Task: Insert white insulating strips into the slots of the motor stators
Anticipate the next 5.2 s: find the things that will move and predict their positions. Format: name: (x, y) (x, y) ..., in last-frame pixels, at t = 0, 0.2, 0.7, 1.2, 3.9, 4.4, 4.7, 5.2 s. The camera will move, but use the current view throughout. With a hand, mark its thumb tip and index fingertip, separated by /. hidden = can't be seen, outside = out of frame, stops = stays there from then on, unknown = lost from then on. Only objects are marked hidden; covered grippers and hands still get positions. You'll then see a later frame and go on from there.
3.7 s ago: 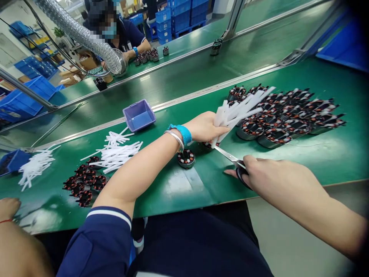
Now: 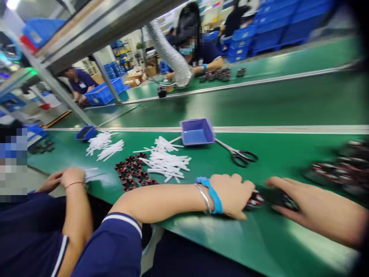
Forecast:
copper-wound motor stator: (254, 200) (263, 211) (265, 193) (299, 219) hidden hidden hidden hidden
copper-wound motor stator: hidden (351, 212) (364, 237) outside hidden hidden hidden hidden
copper-wound motor stator: (157, 177) (157, 177) (157, 177) (157, 177) (157, 177) (157, 177) (156, 194) (156, 218)
bundle of white insulating strips: (167, 163) (167, 163) (167, 163) (167, 163) (167, 163) (167, 163) (167, 163) (167, 155)
left hand: (259, 227)/(254, 192) (262, 225)/(269, 203) (284, 207)/(271, 185) (314, 240)/(288, 193) unknown

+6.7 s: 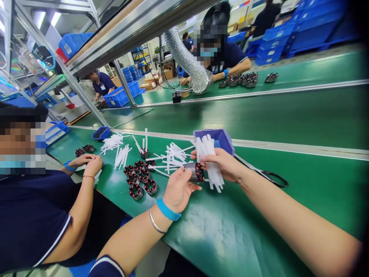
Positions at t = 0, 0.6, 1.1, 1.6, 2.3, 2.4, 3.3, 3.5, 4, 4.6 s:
copper-wound motor stator: (195, 172) (227, 186) (252, 224) (256, 229) (259, 235) (254, 230) (236, 209) (245, 218) (250, 217) (255, 222)
bundle of white insulating strips: (209, 161) (305, 221) (291, 227) (286, 232) (294, 229) (295, 229) (314, 234) (298, 236) (294, 232) (303, 231)
left hand: (191, 169)/(195, 170) (220, 172)/(228, 183) (261, 232)/(253, 210) (241, 220)/(250, 214) (245, 229)/(253, 220) (243, 225)/(248, 215) (242, 213)/(242, 202) (244, 218)/(248, 209) (252, 223)/(250, 207) (250, 226)/(250, 207)
right hand: (195, 158)/(194, 157) (277, 200)/(271, 207) (256, 221)/(268, 229) (250, 225)/(253, 223) unknown

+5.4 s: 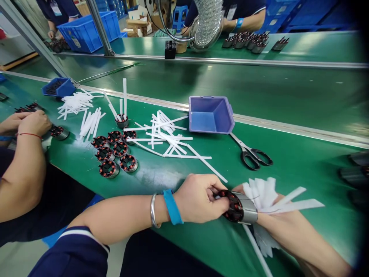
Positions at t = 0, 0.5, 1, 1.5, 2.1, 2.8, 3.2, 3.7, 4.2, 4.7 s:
copper-wound motor stator: (239, 208) (239, 208) (239, 205) (227, 186) (232, 190) (232, 198) (231, 204) (237, 210) (236, 213) (231, 203)
bundle of white insulating strips: (265, 204) (271, 206) (311, 203) (313, 192) (295, 203) (265, 195) (256, 197) (261, 199) (268, 201) (341, 195)
left hand: (227, 205)/(230, 198) (220, 206)/(228, 198) (244, 210)/(243, 193) (242, 192)/(228, 180) (244, 195)/(233, 182) (226, 196)/(226, 184) (221, 200)/(229, 196) (225, 208)/(228, 205) (215, 209)/(231, 205) (240, 206)/(234, 192)
right hand: (234, 206)/(238, 203) (239, 205)/(236, 202) (265, 199)/(268, 203) (295, 170)/(267, 179) (270, 199)/(274, 199) (237, 194)/(239, 193) (233, 206)/(230, 198) (236, 207)/(235, 201) (241, 207)/(240, 205) (298, 185)/(281, 187)

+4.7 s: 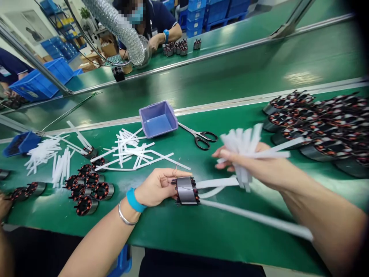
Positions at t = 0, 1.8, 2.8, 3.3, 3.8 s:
copper-wound motor stator: (187, 191) (193, 185) (192, 201) (182, 193) (192, 192)
bundle of white insulating strips: (242, 152) (209, 171) (209, 179) (227, 164) (228, 173)
left hand: (188, 192)/(191, 180) (187, 189)/(192, 179) (180, 202)/(191, 195) (181, 191)/(191, 178) (188, 195)/(198, 178)
right hand: (218, 157)/(217, 161) (192, 185)/(195, 178) (190, 197)/(202, 194) (203, 173)/(212, 179) (201, 184)/(210, 189)

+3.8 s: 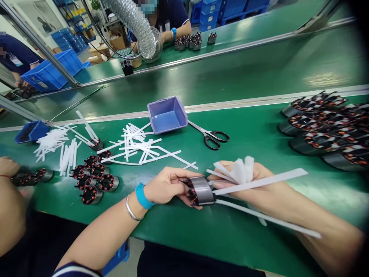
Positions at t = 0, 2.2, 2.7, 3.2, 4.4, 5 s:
copper-wound motor stator: (201, 192) (209, 189) (202, 192) (189, 180) (207, 192) (206, 190)
bundle of white insulating strips: (242, 174) (226, 173) (230, 172) (251, 173) (219, 171) (224, 172)
left hand: (197, 193)/(207, 178) (194, 188)/(205, 185) (192, 190)/(203, 185) (196, 180)/(197, 174) (197, 189)/(200, 188) (196, 195)/(192, 188)
right hand: (211, 184)/(219, 190) (206, 188)/(206, 178) (206, 186)/(212, 188) (225, 181)/(221, 184) (204, 194)/(208, 187) (207, 190)/(204, 181)

